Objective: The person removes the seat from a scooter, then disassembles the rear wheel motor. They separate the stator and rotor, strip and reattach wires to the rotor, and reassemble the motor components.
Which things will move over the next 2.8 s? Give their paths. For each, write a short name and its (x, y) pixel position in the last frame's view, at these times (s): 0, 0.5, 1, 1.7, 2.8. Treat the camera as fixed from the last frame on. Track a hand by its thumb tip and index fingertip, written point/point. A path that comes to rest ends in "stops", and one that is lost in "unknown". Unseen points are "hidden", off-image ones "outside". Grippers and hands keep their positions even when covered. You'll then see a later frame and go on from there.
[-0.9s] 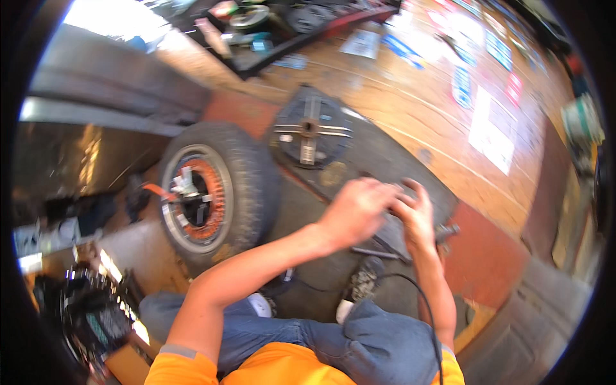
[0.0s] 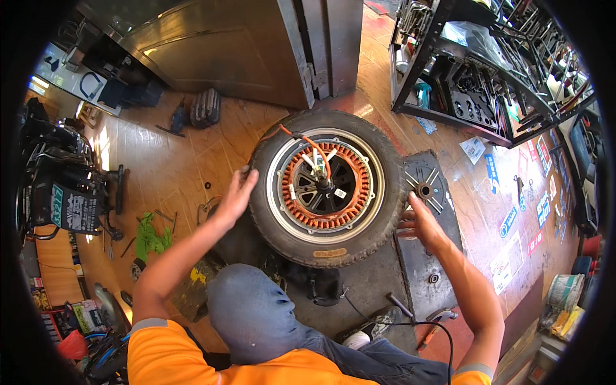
scooter wheel with exposed copper hub motor: (325, 187) (321, 187) (334, 174) (326, 130) (318, 188)
left hand: (255, 177)/(250, 172) (296, 259)/(303, 244) (260, 211)/(260, 154) (258, 166)/(264, 98) (316, 252)/(328, 241)
right hand: (414, 197)/(405, 200) (399, 187)/(401, 191) (402, 128)/(373, 146) (469, 122)/(448, 124) (400, 197)/(403, 196)

